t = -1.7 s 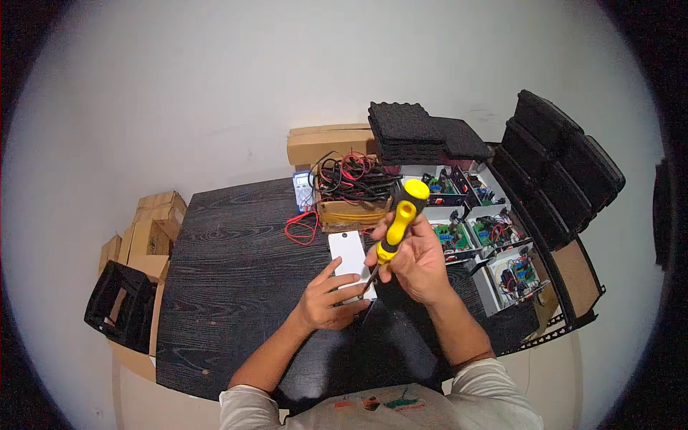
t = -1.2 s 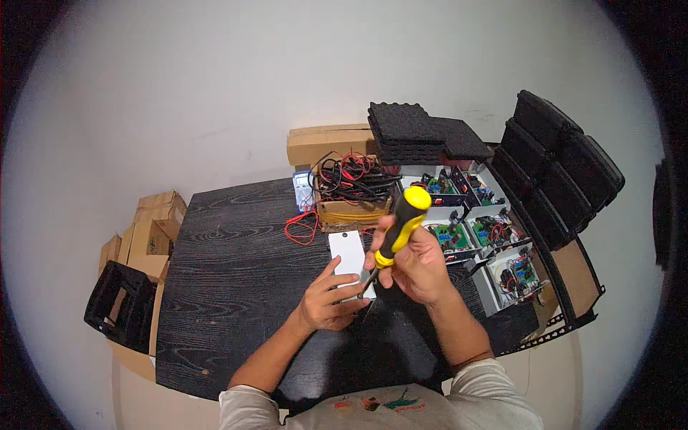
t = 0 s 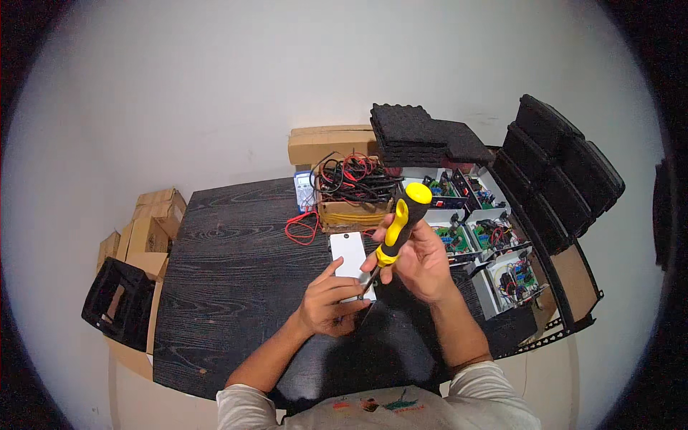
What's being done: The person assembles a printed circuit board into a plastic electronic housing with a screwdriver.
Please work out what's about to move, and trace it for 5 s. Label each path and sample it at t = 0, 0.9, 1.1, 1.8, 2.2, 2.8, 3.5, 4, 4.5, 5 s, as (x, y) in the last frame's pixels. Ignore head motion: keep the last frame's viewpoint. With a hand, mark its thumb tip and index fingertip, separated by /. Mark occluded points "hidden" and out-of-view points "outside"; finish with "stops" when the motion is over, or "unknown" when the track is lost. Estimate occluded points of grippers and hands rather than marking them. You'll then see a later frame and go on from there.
yellow and black screwdriver: (392, 244) (400, 245) (414, 198) (373, 186) (370, 186) (361, 177) (359, 181) (358, 177) stops
left hand: (351, 311)/(366, 303) (349, 310)/(366, 300) (344, 300)/(358, 281) (336, 232)/(347, 226) (338, 240)/(347, 232) (336, 237)/(340, 232) (341, 250)/(341, 239) stops
right hand: (400, 253)/(386, 212) (408, 250)/(390, 206) (419, 203)/(419, 162) (374, 190)/(373, 162) (372, 192)/(371, 162) (361, 177)/(354, 155) (360, 181)/(352, 166) (361, 175)/(356, 159) (366, 174)/(353, 157) (365, 168)/(351, 168)

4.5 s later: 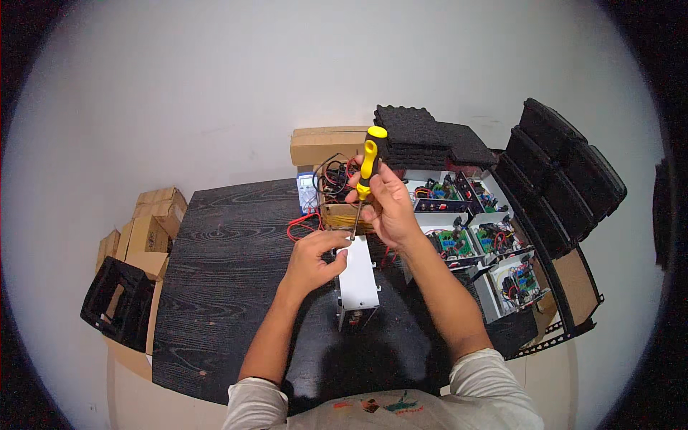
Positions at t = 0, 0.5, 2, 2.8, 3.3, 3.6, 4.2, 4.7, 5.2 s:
yellow and black screwdriver: (365, 180) (363, 177) (364, 181) (363, 180) (363, 181) (363, 180) (372, 181) (372, 178) (423, 210)
left hand: (344, 253)/(345, 243) (345, 252)/(349, 242) (343, 253)/(353, 242) (345, 254)/(355, 242) (343, 254)/(355, 240) (343, 254)/(355, 240) (346, 254)/(357, 240) (345, 256)/(356, 239) (350, 254)/(350, 219)
right hand: (373, 176)/(359, 159) (371, 171)/(357, 170) (375, 176)/(361, 171) (375, 172)/(355, 171) (371, 173)/(361, 165) (375, 172)/(354, 174) (375, 178)/(366, 172) (378, 178)/(364, 158) (428, 214)/(420, 191)

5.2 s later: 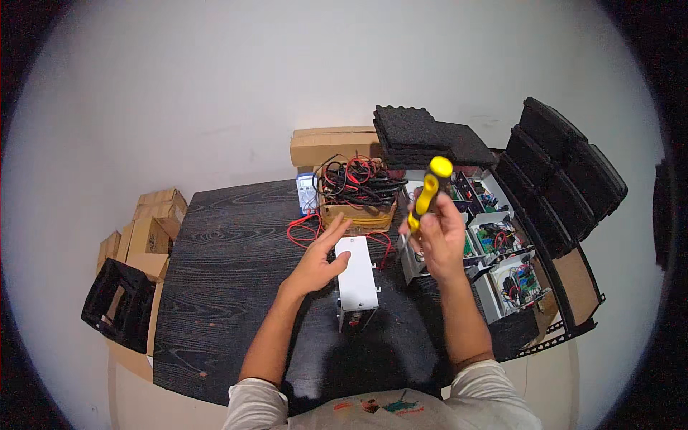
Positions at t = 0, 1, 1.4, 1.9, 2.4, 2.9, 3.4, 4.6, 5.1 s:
yellow and black screwdriver: (420, 211) (423, 298) (426, 301) (426, 301) (426, 301) (426, 301) (426, 301) (388, 290) (387, 288)
white housing cover: (356, 274) (321, 286) (298, 298) (316, 299) (336, 299) (338, 298) (337, 298) hidden (339, 299)
housing base with circuit board: (357, 317) (320, 322) (294, 328) (311, 331) (331, 331) (332, 332) (332, 331) hidden (335, 329)
left hand: (348, 255)/(348, 220) (310, 275)/(299, 236) (260, 277)/(263, 259) (267, 280)/(278, 267) (286, 281)/(298, 271) (307, 341)/(295, 278) unknown
right hand: (426, 215)/(418, 191) (412, 300)/(414, 288) (341, 336)/(340, 297) (353, 331)/(346, 306) (373, 322)/(371, 306) (309, 320)/(315, 273) (304, 309)/(310, 277) (392, 299)/(392, 285) (321, 309)/(328, 271)

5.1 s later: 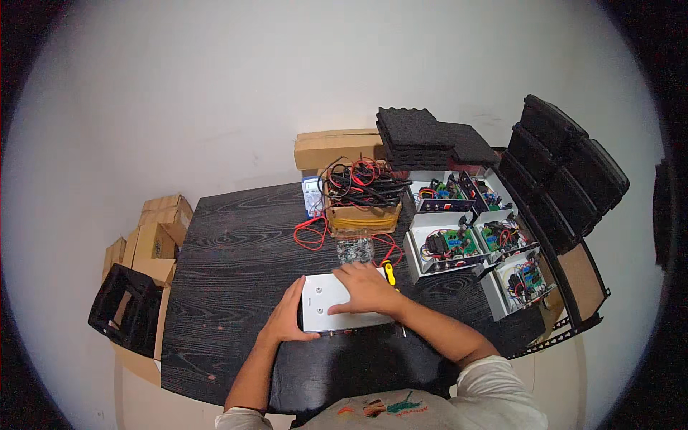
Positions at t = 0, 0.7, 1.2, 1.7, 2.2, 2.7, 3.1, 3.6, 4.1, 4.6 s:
yellow and black screwdriver: (393, 286) (393, 286) (393, 286) (393, 286) (393, 286) (393, 286) (393, 286) (395, 289) (348, 251) (325, 266)
white housing cover: (347, 300) (347, 299) (346, 294) (357, 273) (442, 322) (460, 310) (461, 303) stops
housing base with circuit board: (344, 330) (346, 325) (348, 322) (349, 310) (345, 302) stops
right hand: (330, 311)/(337, 273) (318, 315)/(322, 275) (316, 307)/(328, 278) (324, 282)/(330, 250) (428, 336)/(410, 291) (444, 324)/(432, 287) (441, 319)/(433, 282) (388, 286)/(389, 254) (351, 259)/(364, 212) (332, 275)/(333, 234)

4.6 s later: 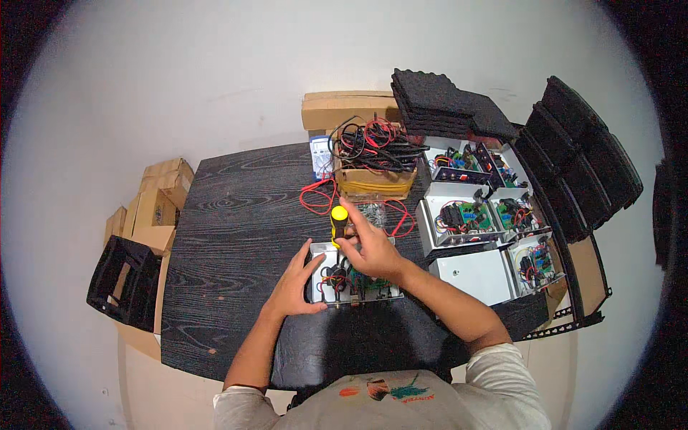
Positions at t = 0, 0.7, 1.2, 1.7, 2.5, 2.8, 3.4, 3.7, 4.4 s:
yellow and black screwdriver: (338, 234) (343, 237) (345, 238) (339, 241) (335, 235) (339, 237) (357, 233) (349, 260) (340, 270)
right hand: (342, 243)/(344, 198) (346, 247)/(347, 202) (346, 248)/(349, 204) (339, 251)/(335, 211) (333, 247)/(325, 216) (333, 243)/(324, 217) (359, 237)/(352, 213) (350, 265)/(345, 250) (338, 284)/(334, 258)

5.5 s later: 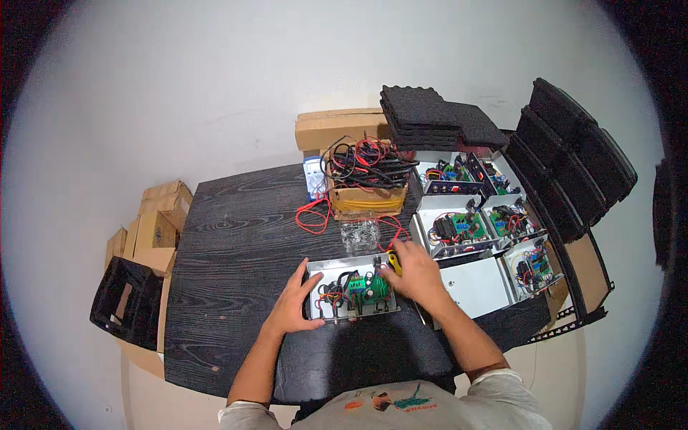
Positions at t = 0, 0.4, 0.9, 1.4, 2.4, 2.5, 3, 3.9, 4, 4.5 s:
housing base with circuit board: (351, 289) (349, 287) (338, 279) (358, 272) stops
left hand: (324, 322)/(320, 274) (325, 322)/(320, 271) (337, 324)/(308, 250) (356, 312)/(331, 234) (353, 298)/(332, 234) (347, 278)/(332, 233) (345, 264)/(343, 259) (344, 261)/(342, 262) (344, 259)/(342, 262) (341, 253)/(340, 260)
right hand: (387, 271)/(399, 244) (353, 322)/(333, 271) (352, 326)/(346, 266) (354, 303)/(358, 246) (353, 293)/(355, 244) (355, 293)/(357, 242) (355, 295)/(352, 246) stops

